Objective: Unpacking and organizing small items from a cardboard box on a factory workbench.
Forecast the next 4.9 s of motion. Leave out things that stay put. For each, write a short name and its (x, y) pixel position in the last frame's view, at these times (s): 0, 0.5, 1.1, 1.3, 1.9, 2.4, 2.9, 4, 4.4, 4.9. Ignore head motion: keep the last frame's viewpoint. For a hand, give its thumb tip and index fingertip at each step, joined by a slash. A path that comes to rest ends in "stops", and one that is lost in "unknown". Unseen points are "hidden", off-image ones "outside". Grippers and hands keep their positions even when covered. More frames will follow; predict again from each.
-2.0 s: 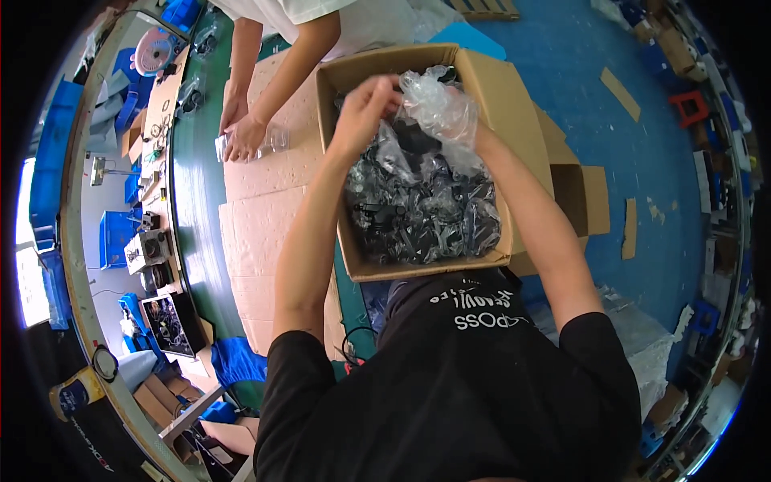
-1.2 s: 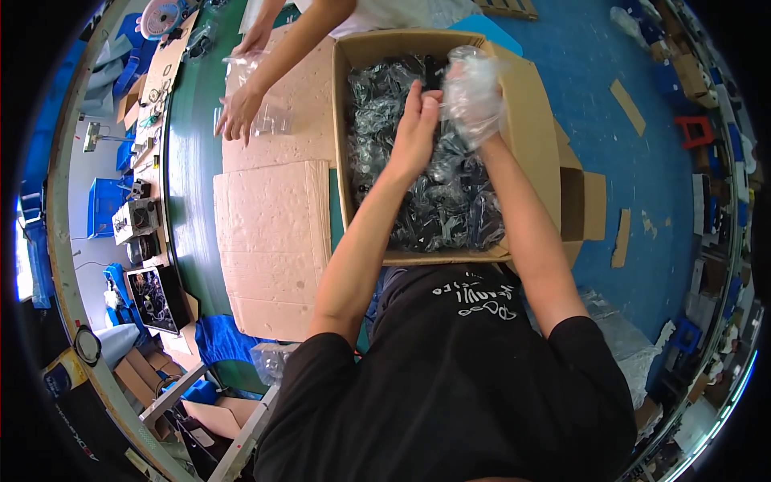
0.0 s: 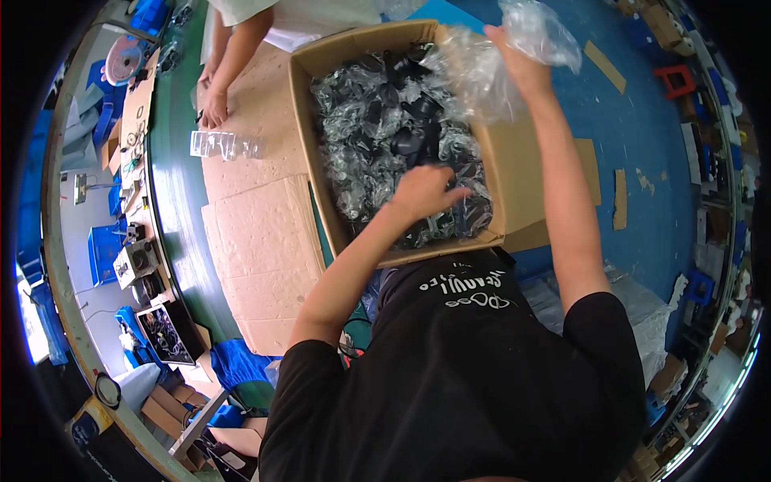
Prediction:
crumpled bunch of clear plastic bags: (506, 54) (549, 196) (559, 163) (559, 163) hidden hidden hidden hidden hidden hidden
crumpled bunch of clear plastic bags: hidden (453, 201) (422, 193) (433, 159) (412, 130) (543, 110) (512, 171) (457, 89) (424, 74) (515, 95)
black part in clear bag: hidden hidden hidden hidden hidden (447, 183) (439, 157) (407, 120) hidden hidden
left hand: (464, 185)/(446, 181) (461, 206)/(449, 199) (406, 197)/(404, 189) (412, 161)/(410, 151) (379, 145)/(378, 130) (454, 210)/(437, 198) (431, 189)/(424, 151) (387, 76)/(389, 69) (380, 109)/(365, 90) (433, 174)/(415, 156)
right hand: (497, 31)/(502, 21) (571, 184)/(564, 200) (565, 163)/(565, 157) (495, 184)/(498, 125) (453, 114)/(443, 108) (479, 107)/(490, 100) (484, 150)/(470, 143) (396, 107)/(399, 94) (439, 35)/(412, 43) (488, 73)/(479, 87)

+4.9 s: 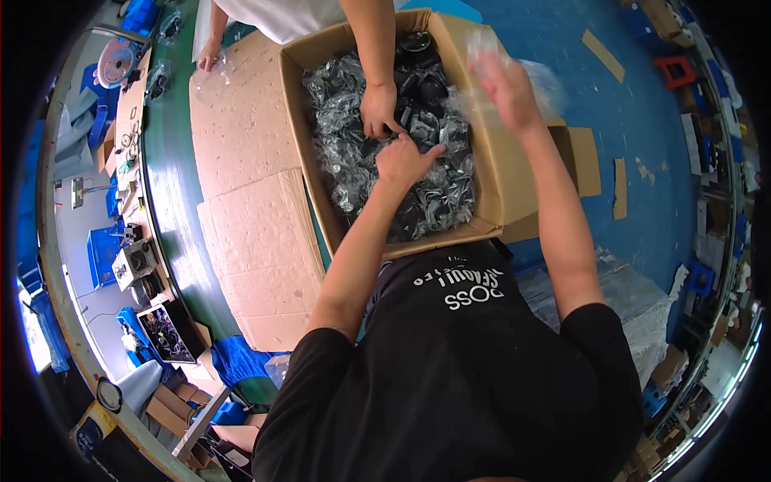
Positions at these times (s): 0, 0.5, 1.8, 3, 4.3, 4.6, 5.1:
crumpled bunch of clear plastic bags: (506, 82) (504, 176) (448, 110) (417, 178) (437, 199) (454, 193) (455, 155)
black part in clear bag: (419, 166) (417, 148) (380, 110) hidden hidden hidden hidden
left hand: (427, 166)/(408, 148) (417, 158)/(399, 137) (362, 82)/(365, 67) (348, 121)/(356, 121) (367, 55)/(350, 57) (371, 82)/(361, 67) (366, 59)/(358, 61)
right hand: (477, 60)/(468, 76) (466, 150)/(461, 157) (439, 67)/(426, 81) (405, 152)/(393, 164) (459, 190)/(451, 186) (475, 189)/(470, 172) (462, 146)/(459, 134)

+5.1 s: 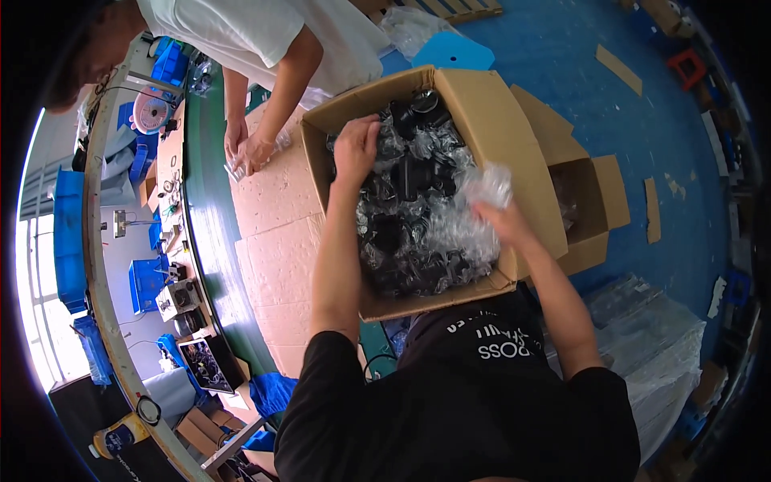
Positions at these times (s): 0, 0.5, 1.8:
crumpled bunch of clear plastic bags: (470, 214) (431, 170) (431, 174)
left hand: (379, 124)/(373, 126) (412, 136)/(410, 148) (408, 157)/(411, 151)
right hand: (475, 205)/(473, 192) (423, 187)/(416, 166) (431, 156)/(429, 131)

